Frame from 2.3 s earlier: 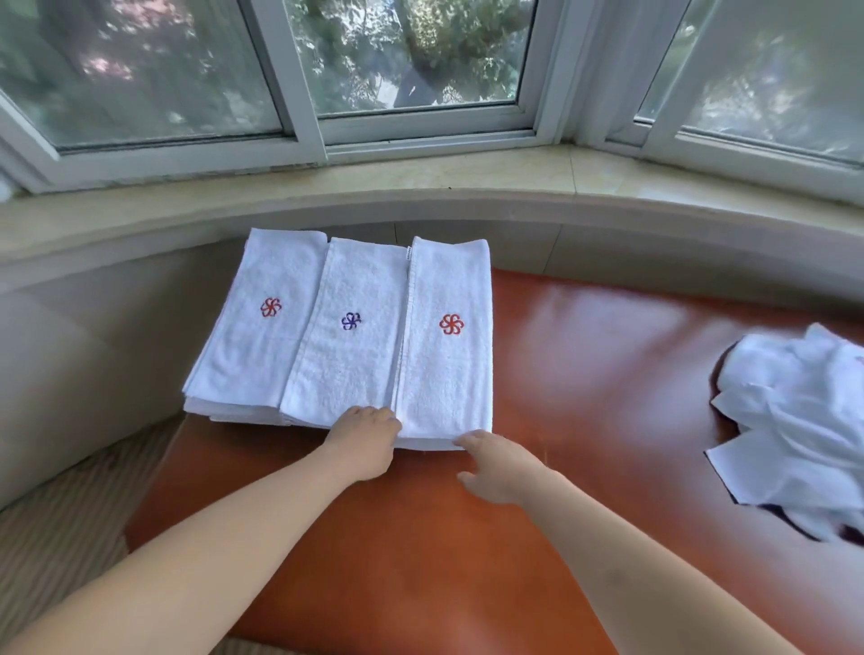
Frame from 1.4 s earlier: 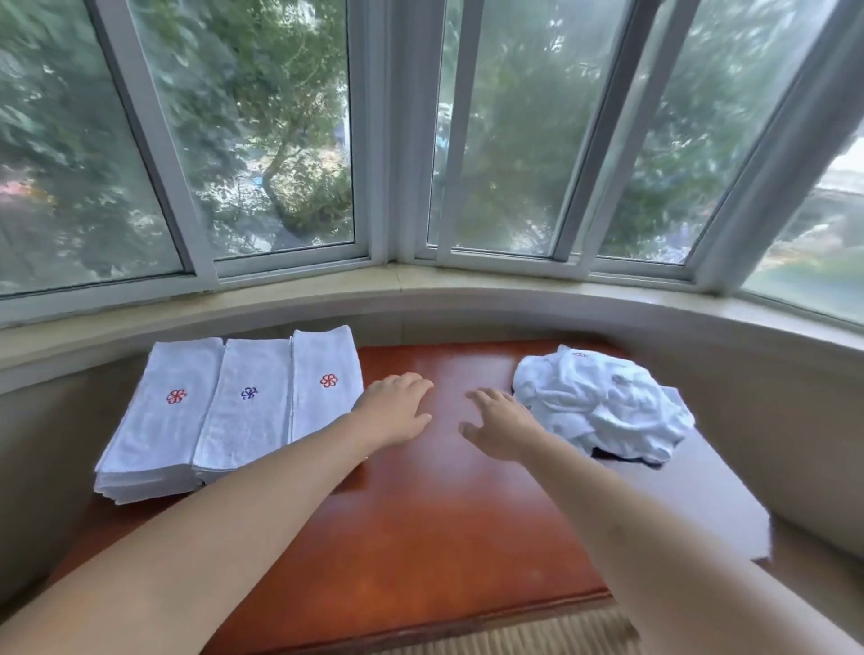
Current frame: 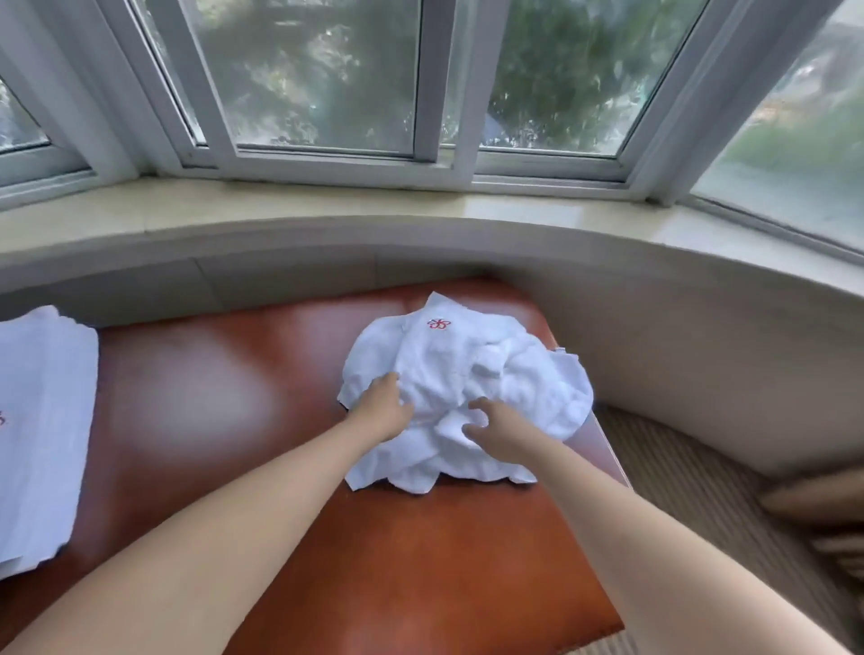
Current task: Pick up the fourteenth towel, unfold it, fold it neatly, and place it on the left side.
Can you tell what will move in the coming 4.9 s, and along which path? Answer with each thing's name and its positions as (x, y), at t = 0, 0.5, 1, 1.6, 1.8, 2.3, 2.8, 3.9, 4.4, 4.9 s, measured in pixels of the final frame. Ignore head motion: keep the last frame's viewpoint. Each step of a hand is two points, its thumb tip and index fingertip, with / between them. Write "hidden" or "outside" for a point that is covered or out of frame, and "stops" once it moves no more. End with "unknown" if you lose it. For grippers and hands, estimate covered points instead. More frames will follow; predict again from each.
white towel with red flower: (443, 362) (445, 360) (380, 390) (282, 563) (286, 553) (279, 546) (263, 526) (227, 530) (199, 491) (231, 511)
left hand: (407, 404)/(397, 378) (401, 381)/(390, 386) (330, 362)/(320, 379) outside outside (162, 613)/(173, 612) (159, 604)/(157, 598) (69, 621)/(103, 589) outside outside
right hand: (466, 428)/(469, 404) (451, 395)/(445, 391) (414, 372)/(406, 374) (376, 635)/(366, 620) (353, 594)/(356, 556) (316, 554)/(324, 556) (290, 501)/(292, 494) (268, 452)/(270, 461) (306, 372)/(309, 368) (333, 417)/(332, 410)

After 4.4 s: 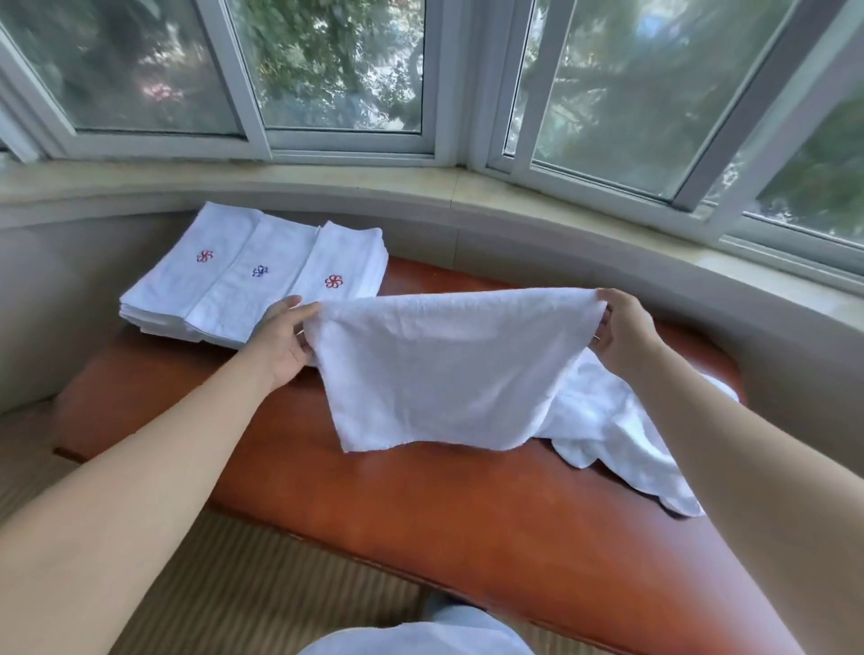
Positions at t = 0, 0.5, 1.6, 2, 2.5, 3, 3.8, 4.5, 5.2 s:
white towel with red flower: (452, 365) (460, 391) (442, 409) (437, 450) (438, 444) (439, 427) (438, 426) (449, 315) (427, 449)
left hand: (324, 310)/(314, 302) (328, 328)/(338, 326) (336, 472)/(348, 466) (338, 491)/(333, 486) (366, 393)/(362, 395) (364, 361)/(362, 364) (361, 376)/(362, 368) (337, 342)/(338, 342) (328, 487)/(330, 480)
right hand: (590, 302)/(590, 302) (586, 344)/(582, 341) (548, 476)/(532, 472) (529, 488)/(535, 484) (513, 396)/(521, 398) (515, 366)/(514, 368) (518, 379)/(515, 376) (535, 358)/(529, 354) (535, 499)/(530, 493)

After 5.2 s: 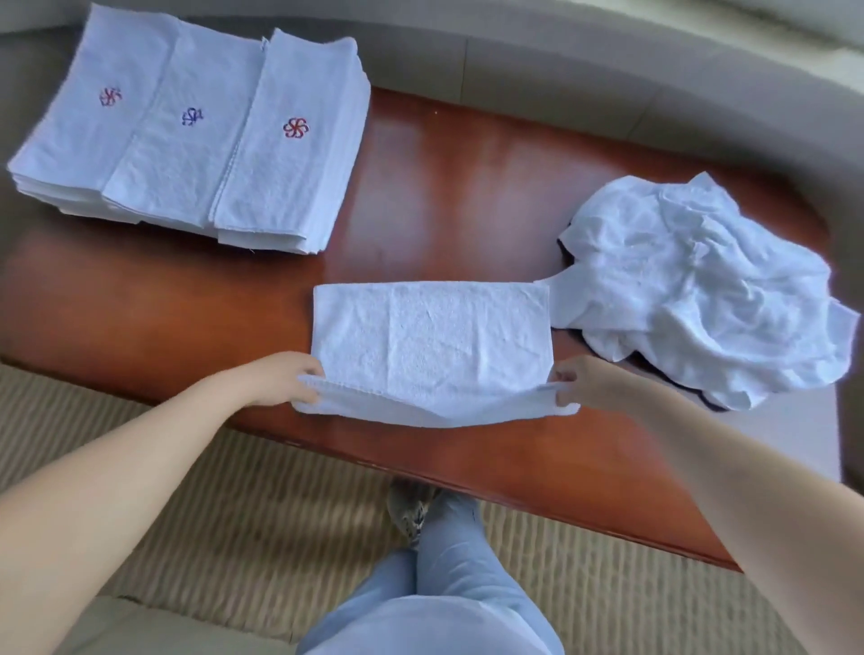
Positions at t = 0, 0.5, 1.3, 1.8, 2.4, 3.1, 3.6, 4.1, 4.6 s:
white towel with red flower: (432, 354) (433, 322) (433, 324) (433, 324) (433, 324) (484, 331) (436, 293) (231, 260) outside
left hand: (317, 399)/(317, 392) (329, 291)/(325, 292) (424, 326)/(422, 295) (363, 349)/(363, 314) (465, 332)/(477, 305) (524, 288)/(532, 285) (468, 231)/(476, 226) (178, 150)/(166, 142) outside
right hand: (564, 405)/(559, 399) (539, 289)/(542, 289) (441, 321)/(442, 295) (490, 334)/(502, 303) (550, 359)/(549, 344) (545, 347)/(557, 335) (541, 282)/(545, 274) (300, 176)/(306, 171) outside

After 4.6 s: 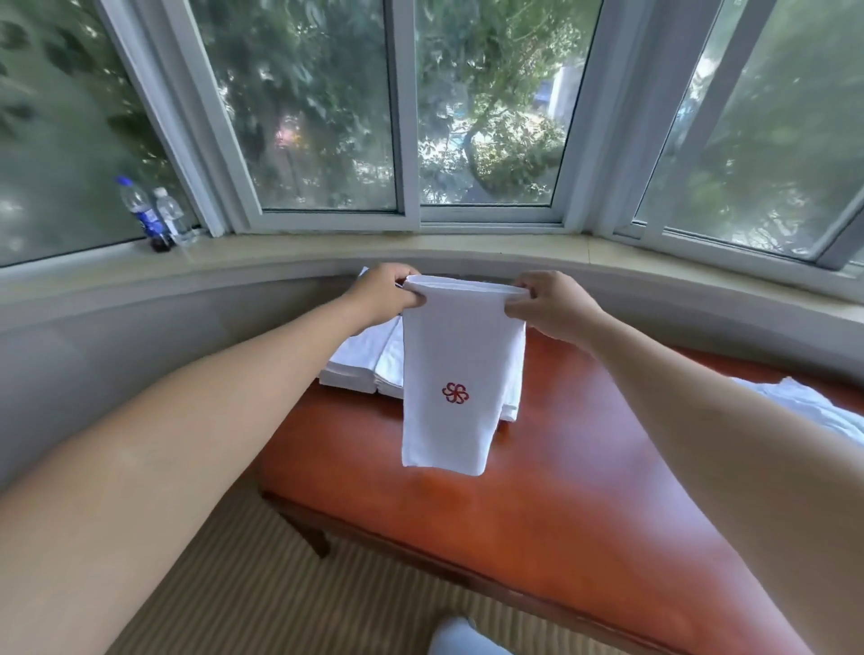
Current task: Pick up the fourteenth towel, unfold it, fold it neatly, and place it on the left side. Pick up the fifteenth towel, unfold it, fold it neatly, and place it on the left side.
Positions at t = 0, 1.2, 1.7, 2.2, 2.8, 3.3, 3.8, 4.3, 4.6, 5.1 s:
white towel with red flower: (456, 375) (422, 297) (428, 326) (428, 339) (427, 332) stops
left hand: (423, 303)/(423, 300) (404, 235)/(403, 235) (422, 265)/(424, 260) (421, 277)/(421, 268) (416, 341)/(426, 319) (368, 380)/(402, 361) (391, 384)/(398, 362) (480, 406)/(490, 385) (581, 446)/(588, 426) (859, 557)/(846, 529)
right hand: (514, 311)/(520, 312) (458, 235)/(459, 234) (463, 270)/(465, 273) (463, 282)/(465, 280) (434, 336)/(443, 320) (417, 403)/(424, 374) (425, 401)/(437, 381) (513, 427)/(534, 407) (638, 478)/(656, 456) outside

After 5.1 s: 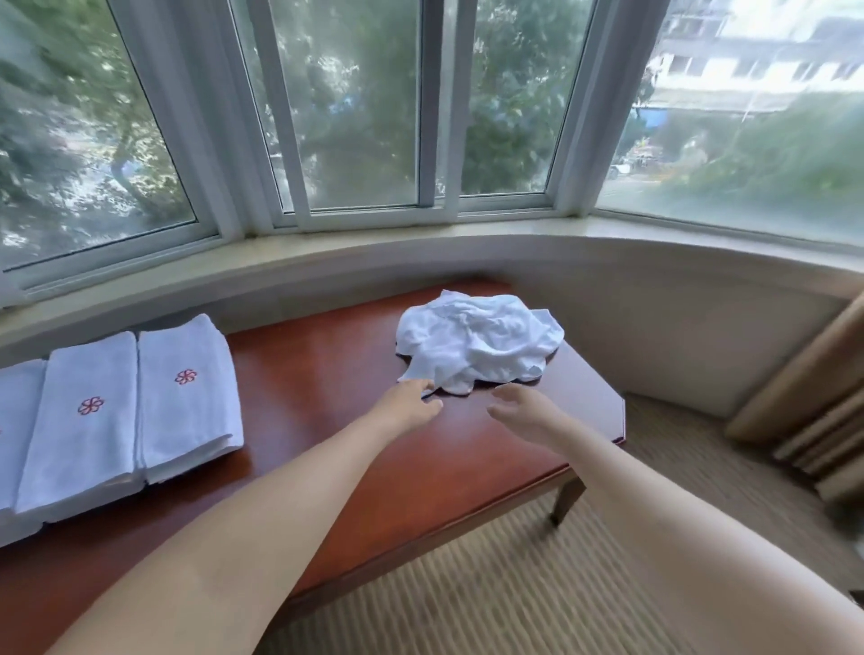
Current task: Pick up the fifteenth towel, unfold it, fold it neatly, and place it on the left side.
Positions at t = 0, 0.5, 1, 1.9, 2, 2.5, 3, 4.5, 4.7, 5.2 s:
white towel with red flower: (493, 334) (493, 334) (493, 334) (493, 328) (493, 321) (451, 318) (403, 364) (363, 412) (364, 407) (352, 400)
left hand: (438, 400)/(436, 385) (506, 371)/(498, 362) (496, 342)/(492, 339) (475, 313)/(480, 305) (480, 298)/(480, 293) (426, 268)/(429, 266) (342, 287)/(344, 288) (382, 397)/(385, 385) (390, 371)/(380, 381) (344, 363)/(348, 368)
right hand: (491, 407)/(496, 390) (547, 374)/(543, 369) (530, 340)/(526, 339) (529, 298)/(522, 297) (526, 273)/(518, 272) (481, 257)/(478, 258) (418, 295)/(406, 299) (415, 378)/(422, 371) (411, 373)/(409, 376) (408, 413)/(399, 407)

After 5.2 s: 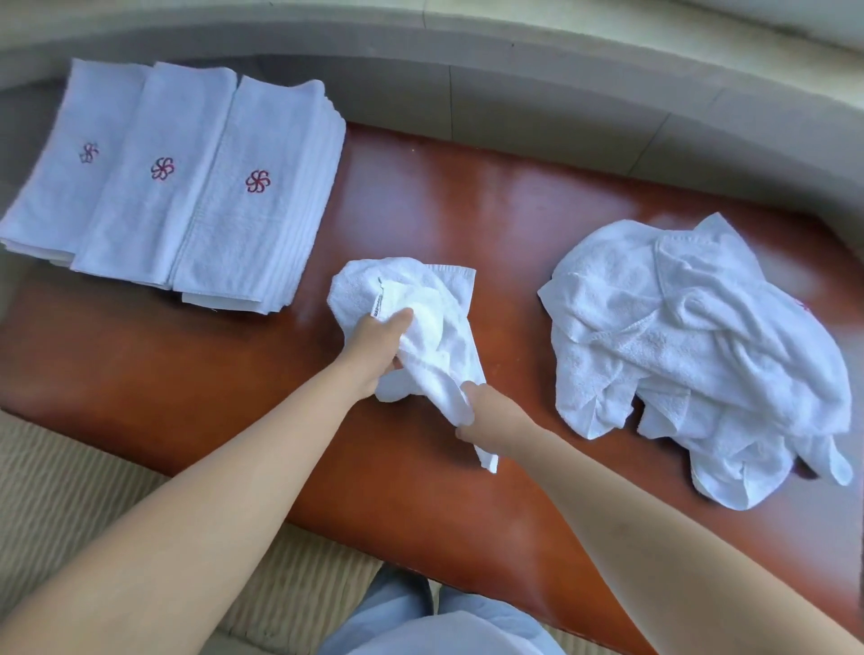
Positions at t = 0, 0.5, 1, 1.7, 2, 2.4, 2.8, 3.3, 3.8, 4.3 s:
white towel with red flower: (419, 338) (409, 475) (374, 288) (308, 338) (61, 398) hidden (314, 351) (401, 278) (410, 320) (419, 322)
left hand: (408, 310)/(414, 317) (269, 463)/(271, 492) (133, 194)/(163, 169) outside unknown
right hand: (461, 428)/(462, 403) (522, 562)/(516, 537) (686, 255)/(655, 166) (816, 149)/(765, 169) unknown

